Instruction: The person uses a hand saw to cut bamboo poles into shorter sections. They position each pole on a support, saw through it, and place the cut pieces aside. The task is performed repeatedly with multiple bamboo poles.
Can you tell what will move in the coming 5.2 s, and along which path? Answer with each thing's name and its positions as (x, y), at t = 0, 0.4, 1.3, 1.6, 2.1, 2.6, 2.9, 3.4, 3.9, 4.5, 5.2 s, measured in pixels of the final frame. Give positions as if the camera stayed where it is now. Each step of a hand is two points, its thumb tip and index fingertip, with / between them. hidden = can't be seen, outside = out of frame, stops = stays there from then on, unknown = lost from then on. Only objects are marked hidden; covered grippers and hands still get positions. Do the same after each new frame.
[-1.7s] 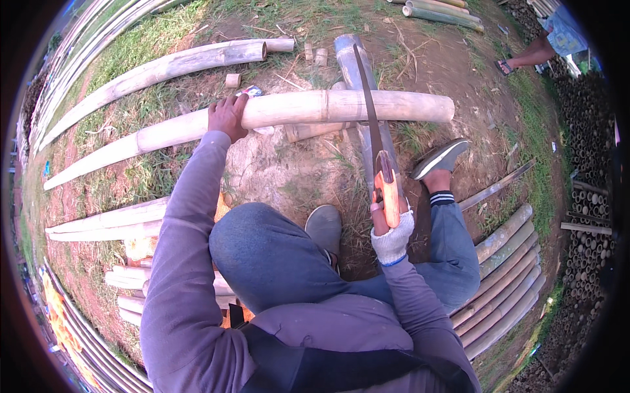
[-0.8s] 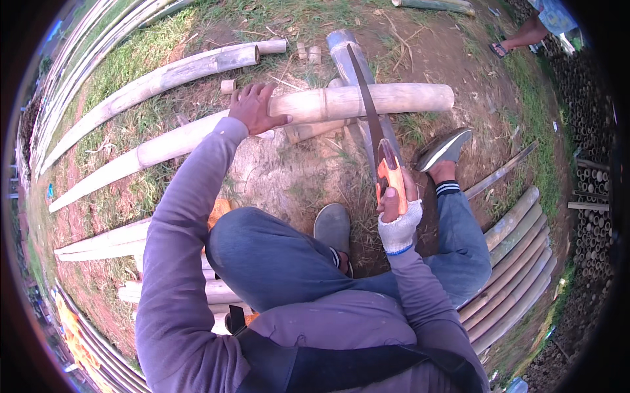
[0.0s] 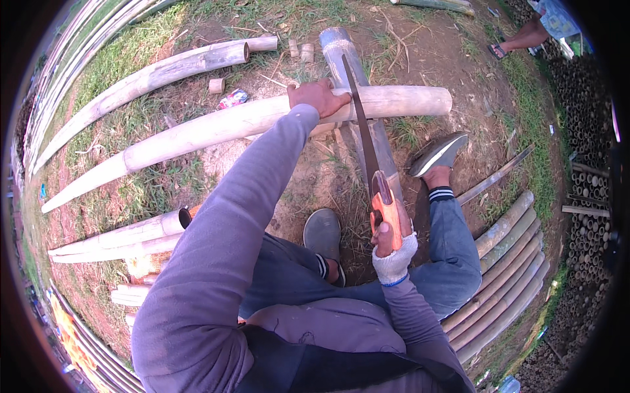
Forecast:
hand saw with orange handle: (370, 157) (364, 115) (366, 127) (372, 165) (411, 149) (435, 141) (432, 137) (430, 142) (431, 144) (429, 144) (436, 156)
long pale bamboo pole: (251, 117) (251, 117) (251, 116) (251, 118) (244, 119) (250, 114) (277, 112) (283, 110) stops
left hand: (351, 97)/(326, 87) (351, 97)/(327, 86) (352, 97)/(327, 87) (350, 98)/(326, 87) (273, 142)/(275, 89) (280, 132)/(287, 90) (318, 128)/(322, 89) stops
right hand: (383, 221)/(392, 198) (379, 172)/(388, 155) (377, 184)/(388, 165) (386, 227)/(389, 207) (427, 225)/(426, 198) (444, 216)/(446, 195) (436, 208)/(448, 188) (441, 198)/(446, 184) (446, 202)/(447, 187) (443, 194)/(443, 179) (447, 208)/(449, 191)

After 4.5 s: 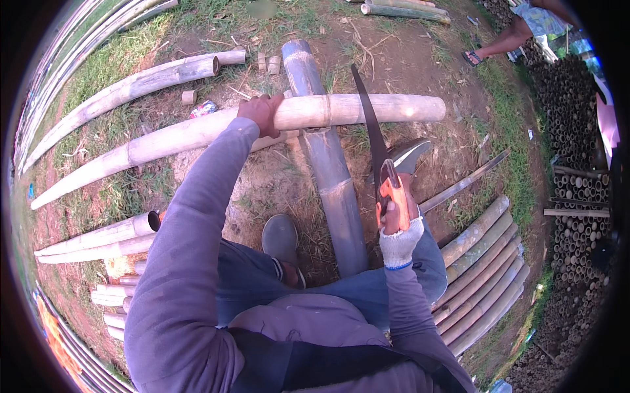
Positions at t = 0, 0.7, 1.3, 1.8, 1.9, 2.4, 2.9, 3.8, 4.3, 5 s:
hand saw with orange handle: (378, 149) (383, 161) (374, 125) (383, 122) (382, 123) (378, 104) (377, 123) (384, 188) (382, 185) (376, 135)
right hand: (392, 200)/(394, 185) (396, 213)/(400, 197) (379, 162)/(389, 154) (389, 160)/(396, 160) (392, 164)/(398, 167) (388, 150)/(393, 154) (387, 183)/(391, 187) (390, 242)/(392, 245) (387, 237)/(389, 239) (387, 192)/(390, 194)

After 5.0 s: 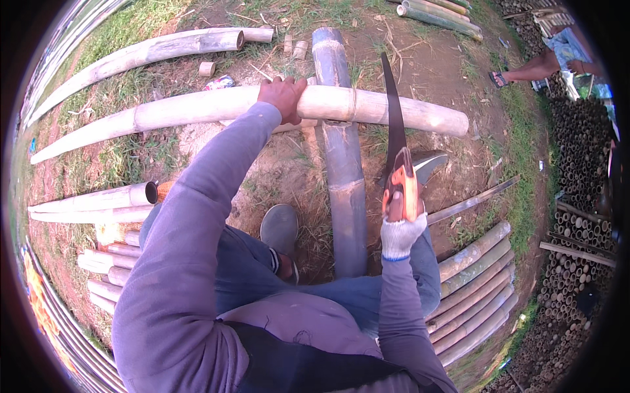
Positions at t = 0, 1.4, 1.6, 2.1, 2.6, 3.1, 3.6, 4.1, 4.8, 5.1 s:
hand saw with orange handle: (397, 138) (394, 173) (394, 139) (396, 164) (395, 188) (394, 193) (394, 184) (394, 158) (395, 181) (399, 110)
right hand: (399, 197)/(401, 200) (393, 225)/(395, 227) (396, 198)/(400, 198) (397, 219)/(398, 219) (394, 238)/(394, 242) (392, 244)/(393, 243) (393, 236)/(395, 238) (394, 213)/(398, 214) (395, 228)/(397, 231) (403, 150)/(405, 156)

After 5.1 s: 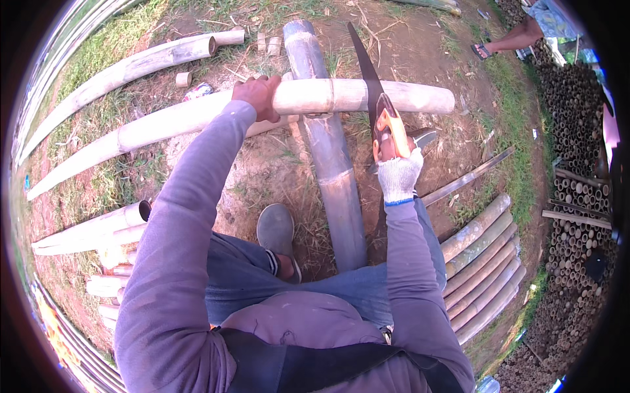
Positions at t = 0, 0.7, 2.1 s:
hand saw with orange handle: (376, 94) (382, 177) (373, 93)
right hand: (385, 134)/(389, 141) (386, 231)/(386, 229) (380, 145)/(386, 148)

